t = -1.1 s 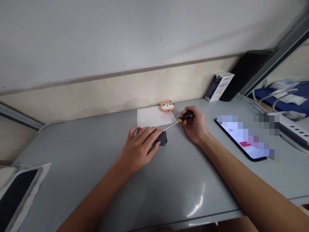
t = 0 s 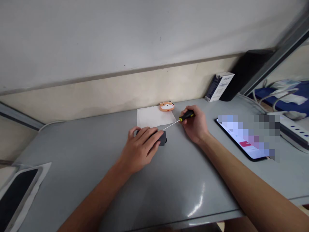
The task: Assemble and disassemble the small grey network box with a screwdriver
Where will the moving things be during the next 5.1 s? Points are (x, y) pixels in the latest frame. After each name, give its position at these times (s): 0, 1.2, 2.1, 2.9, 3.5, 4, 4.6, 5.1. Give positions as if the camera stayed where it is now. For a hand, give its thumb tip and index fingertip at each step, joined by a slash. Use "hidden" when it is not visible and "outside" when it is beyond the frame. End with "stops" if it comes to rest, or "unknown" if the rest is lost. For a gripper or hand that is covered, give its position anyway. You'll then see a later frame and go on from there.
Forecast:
black and yellow screwdriver: (183, 118) (176, 114) (191, 138) (190, 139) (176, 143) (176, 140) (179, 124) (184, 118)
network box base with circuit board: (155, 139) (156, 139) (161, 144) (160, 142) stops
tiny black screw: hidden hidden hidden hidden hidden (154, 154) (155, 138) (145, 123)
left hand: (156, 139)/(163, 134) (145, 139)/(147, 133) (150, 133)/(152, 136) (155, 138)/(157, 134) (155, 138)/(158, 135) (151, 136)/(155, 134) (154, 137)/(154, 141) (144, 123)/(145, 125)
right hand: (185, 107)/(187, 110) (179, 104)/(179, 112) (184, 130)/(201, 141) (184, 128)/(196, 141) (171, 133)/(178, 146) (174, 127)/(178, 140) (185, 109)/(183, 120) (190, 109)/(188, 113)

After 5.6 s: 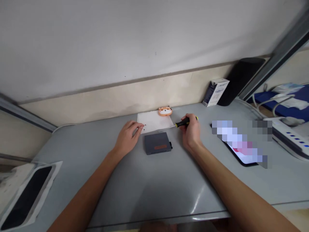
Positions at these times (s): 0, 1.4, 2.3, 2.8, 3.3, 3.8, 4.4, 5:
black and yellow screwdriver: (181, 124) (177, 129) (169, 140) (175, 129) (176, 124) (177, 125) (182, 130) (176, 144)
network box base with circuit board: (157, 145) (146, 155) (147, 155) (147, 155) (145, 154) (145, 154) (146, 157) (153, 156)
grey network box cover: (157, 142) (147, 153) (147, 153) (148, 153) (145, 152) (145, 152) (146, 154) (153, 153)
left hand: (141, 128)/(144, 130) (143, 141)/(149, 141) (143, 139)/(150, 143) (155, 149)/(156, 148) (141, 127)/(142, 128) (142, 125)/(143, 126) (142, 161)/(148, 140) (148, 170)/(150, 146)
right hand: (186, 115)/(185, 118) (178, 118)/(178, 126) (165, 127)/(168, 137) (176, 116)/(176, 123) (180, 114)/(179, 120) (180, 114)/(179, 119) (183, 113)/(186, 120) (170, 132)/(180, 143)

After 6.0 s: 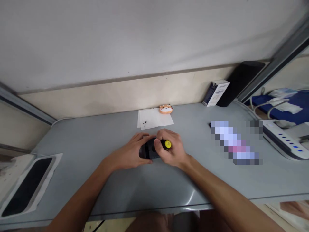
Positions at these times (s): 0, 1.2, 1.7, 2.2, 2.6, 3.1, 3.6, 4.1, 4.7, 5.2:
black and yellow screwdriver: (162, 145) (185, 132) (176, 133) (176, 134) (174, 134) (168, 128) (172, 127) stops
network box base with circuit board: (150, 150) (156, 147) (156, 147) (158, 147) stops
grey network box cover: (155, 149) (178, 145) stops
left hand: (151, 162)/(157, 138) (150, 158)/(159, 142) (155, 155)/(160, 142) (157, 155)/(160, 149) stops
right hand: (156, 139)/(163, 148) (182, 120)/(186, 130) (174, 123)/(179, 132) (174, 124)/(180, 133) (170, 123)/(175, 129) (175, 114)/(169, 114) (177, 108)/(176, 116) (179, 107)/(177, 117) (181, 103)/(175, 115) (180, 106)/(174, 117)

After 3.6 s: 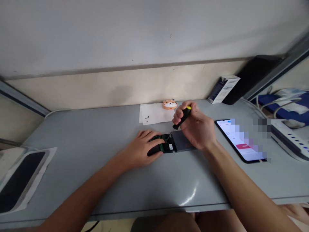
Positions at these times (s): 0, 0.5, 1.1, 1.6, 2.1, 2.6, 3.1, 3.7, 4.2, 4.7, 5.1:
right hand: (188, 100)/(185, 109) (190, 98)/(185, 111) (191, 95)/(184, 108) (190, 98)/(183, 110) (194, 94)/(184, 109) (193, 95)/(183, 109) (194, 94)/(185, 109) (191, 97)/(186, 110) (191, 96)/(184, 111) (193, 96)/(186, 112) (196, 93)/(184, 109)

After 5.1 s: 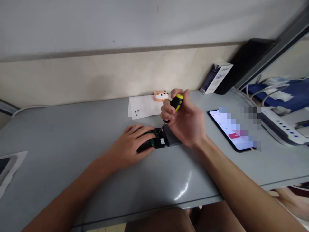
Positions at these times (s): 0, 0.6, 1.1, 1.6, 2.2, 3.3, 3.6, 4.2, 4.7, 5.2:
right hand: (187, 79)/(175, 99) (187, 80)/(178, 102) stops

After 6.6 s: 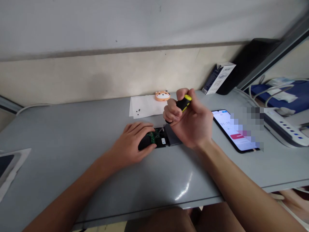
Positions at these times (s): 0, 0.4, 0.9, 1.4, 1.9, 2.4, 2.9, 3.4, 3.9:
black and yellow screwdriver: (174, 115) (177, 111) (184, 111) (190, 108) (147, 104) (151, 108) (151, 109) (145, 107) (148, 109)
tiny circuit board screw: hidden (152, 136) (152, 109) (156, 111) hidden hidden hidden hidden hidden
left hand: (152, 143)/(156, 133) (149, 135)/(151, 139) (151, 107)/(152, 110) (148, 110)/(150, 114) (141, 127)/(140, 134) (140, 129)/(140, 134) stops
right hand: (190, 78)/(184, 101) (194, 82)/(190, 97) (198, 80)/(195, 97) (201, 79)/(198, 98) (144, 75)/(148, 97) (152, 81)/(153, 100) (152, 80)/(154, 101) (152, 71)/(145, 97) (150, 80)/(151, 95)

